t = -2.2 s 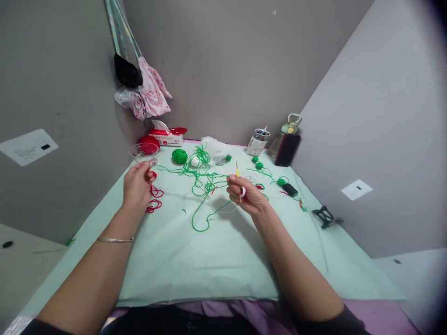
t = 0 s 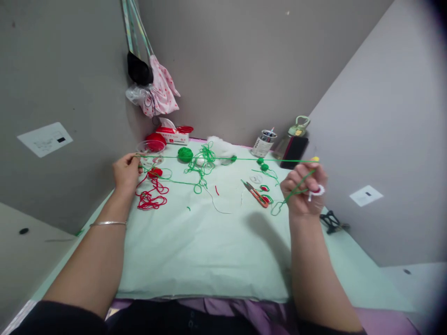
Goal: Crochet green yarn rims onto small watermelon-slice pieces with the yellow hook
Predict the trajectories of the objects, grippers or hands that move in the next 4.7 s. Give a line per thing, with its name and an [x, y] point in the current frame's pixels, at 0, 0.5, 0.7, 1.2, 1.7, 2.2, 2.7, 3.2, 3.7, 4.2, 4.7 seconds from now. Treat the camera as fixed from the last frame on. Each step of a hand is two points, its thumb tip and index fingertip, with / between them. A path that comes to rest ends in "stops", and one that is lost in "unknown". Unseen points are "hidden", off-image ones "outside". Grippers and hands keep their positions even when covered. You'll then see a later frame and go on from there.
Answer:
yellow crochet hook: [314, 161] [267, 176] [277, 189] [280, 239] [289, 252] [277, 237] [283, 239] [289, 236] [300, 252] [292, 260] [296, 250]
crocheted watermelon slice: [317, 191] [260, 187] [266, 204] [249, 239] [251, 235] [247, 233] [246, 233] [250, 238] [245, 237] [242, 233] [240, 234]
loose green yarn: [203, 177] [203, 192] [206, 194] [201, 199] [204, 202] stops
left hand: [149, 155]/[145, 152] [189, 175]/[188, 171] [197, 186]/[199, 181] [217, 176]/[245, 181] [258, 233]/[256, 214] [246, 222]/[251, 216] [251, 227]/[248, 212] [254, 232]/[251, 215] [250, 232]/[247, 215] [246, 230]/[241, 209] [245, 227]/[245, 211]
right hand: [308, 161]/[305, 169] [263, 171]/[253, 180] [267, 193]/[262, 191] [249, 231]/[255, 222] [257, 230]/[258, 225] [257, 229]/[254, 224] [258, 230]/[255, 228] [266, 229]/[262, 229] [267, 241]/[255, 241] [265, 242]/[253, 244] [269, 238]/[260, 236]

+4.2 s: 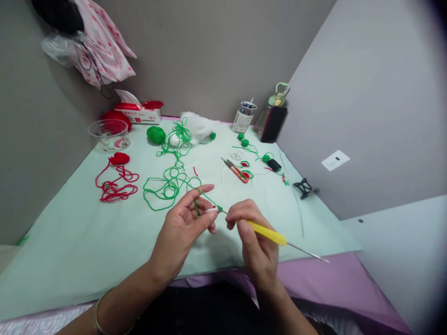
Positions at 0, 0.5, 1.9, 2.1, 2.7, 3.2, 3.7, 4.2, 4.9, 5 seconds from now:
yellow crochet hook: [265, 233] [268, 222] [264, 211] [264, 204] [252, 250] [239, 252] [267, 208] [256, 257] [242, 251] [268, 229]
crocheted watermelon slice: [216, 212] [214, 214] [221, 215] [221, 217] [220, 222] [222, 220] [224, 218] [219, 218] [217, 215] [217, 215]
left hand: [219, 209]/[214, 187] [218, 206]/[220, 189] [224, 208]/[226, 196] [224, 209]/[226, 197] [223, 209]/[223, 192] [227, 211]/[225, 193] [227, 212]/[227, 197] [225, 216]/[220, 190] [228, 211]/[227, 194] [224, 207]/[226, 196]
right hand: [238, 219]/[225, 222] [243, 214]/[232, 213] [242, 207]/[232, 206] [248, 202]/[237, 206] [229, 224]/[221, 214] [226, 222]/[219, 212] [247, 206]/[236, 207] [231, 229]/[220, 221] [228, 221]/[220, 211] [238, 217]/[231, 208]

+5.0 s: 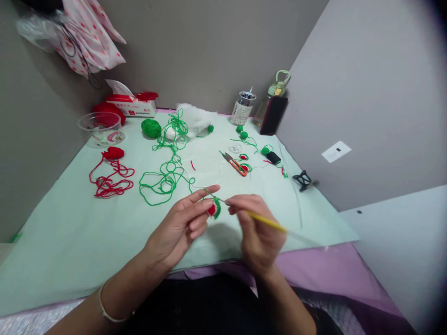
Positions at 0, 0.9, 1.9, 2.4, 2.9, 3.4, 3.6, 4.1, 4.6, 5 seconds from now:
yellow crochet hook: [266, 221] [271, 210] [274, 212] [266, 241] [271, 209] [274, 207] [266, 210] [277, 218] [274, 210] [260, 227]
left hand: [220, 200]/[223, 189] [220, 208]/[216, 189] [225, 209]/[216, 180] [223, 212]/[212, 180] [226, 206]/[220, 184] [222, 203]/[221, 187] [225, 205]/[224, 191] [223, 207]/[222, 189] [222, 201]/[222, 183] [224, 202]/[226, 190]
right hand: [236, 210]/[227, 201] [249, 204]/[237, 204] [249, 208]/[235, 209] [238, 222]/[222, 218] [247, 205]/[236, 206] [247, 203]/[237, 203] [240, 203]/[231, 202] [249, 211]/[234, 208] [247, 203]/[235, 203] [234, 211]/[225, 204]

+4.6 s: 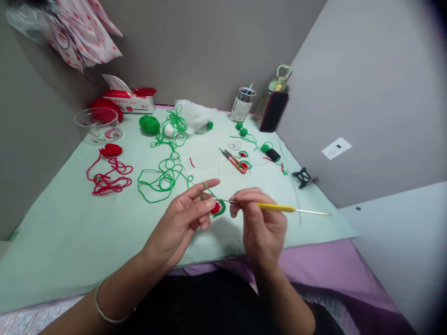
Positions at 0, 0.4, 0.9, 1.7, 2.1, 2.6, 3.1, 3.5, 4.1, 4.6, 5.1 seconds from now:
yellow crochet hook: [274, 207] [260, 224] [266, 197] [278, 208] [243, 242] [266, 204] [284, 216] [281, 215] [280, 214] [269, 210] [266, 197]
crocheted watermelon slice: [218, 207] [220, 211] [223, 212] [218, 209] [218, 217] [221, 209] [219, 208] [220, 209] [221, 211] stops
left hand: [221, 198]/[222, 180] [223, 199]/[225, 187] [226, 205]/[228, 190] [221, 203]/[222, 185] [225, 204]/[226, 190] [226, 206]/[223, 189] [224, 203]/[224, 189] [227, 203]/[223, 190] [228, 205]/[225, 190] [230, 213]/[217, 179] [227, 209]/[212, 174]
right hand: [246, 201]/[234, 201] [234, 209]/[225, 202] [251, 196]/[236, 201] [250, 204]/[235, 203] [226, 216]/[219, 205] [242, 200]/[233, 198] [258, 207]/[245, 206] [255, 206]/[241, 206] [252, 206]/[240, 207] [246, 205]/[233, 206] [254, 197]/[242, 204]

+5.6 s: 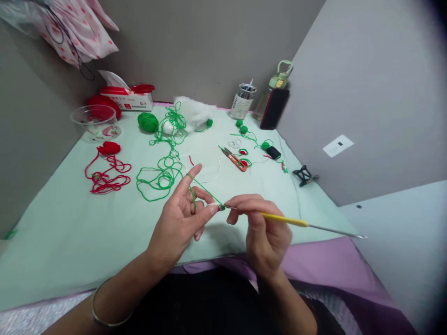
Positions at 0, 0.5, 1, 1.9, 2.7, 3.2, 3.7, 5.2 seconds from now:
yellow crochet hook: [282, 219] [280, 222] [264, 216] [269, 196] [273, 201] [282, 205] [269, 193] [259, 205]
left hand: [222, 206]/[198, 165] [223, 202]/[217, 182] [228, 206]/[216, 177] [224, 201]/[224, 184] [223, 199]/[222, 180] [222, 198]/[221, 183] [225, 198]/[225, 187] [224, 199]/[224, 183]
right hand: [252, 209]/[237, 208] [245, 210]/[232, 204] [232, 206]/[222, 203] [250, 193]/[238, 196] [250, 198]/[237, 199] [251, 199]/[239, 197] [253, 191]/[238, 195] [238, 199]/[228, 197]

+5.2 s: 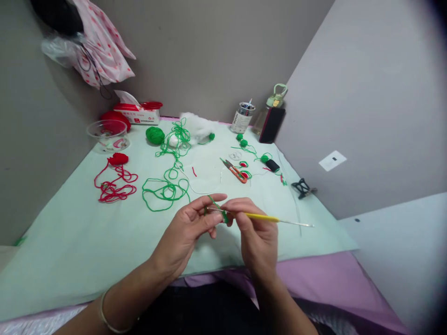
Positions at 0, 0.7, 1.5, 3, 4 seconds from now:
yellow crochet hook: [259, 217] [273, 212] [281, 227] [267, 216] [268, 208]
right hand: [240, 210]/[230, 208] [255, 209]/[239, 211] [253, 217]/[240, 213] [244, 212]/[233, 211] [252, 206]/[244, 210]

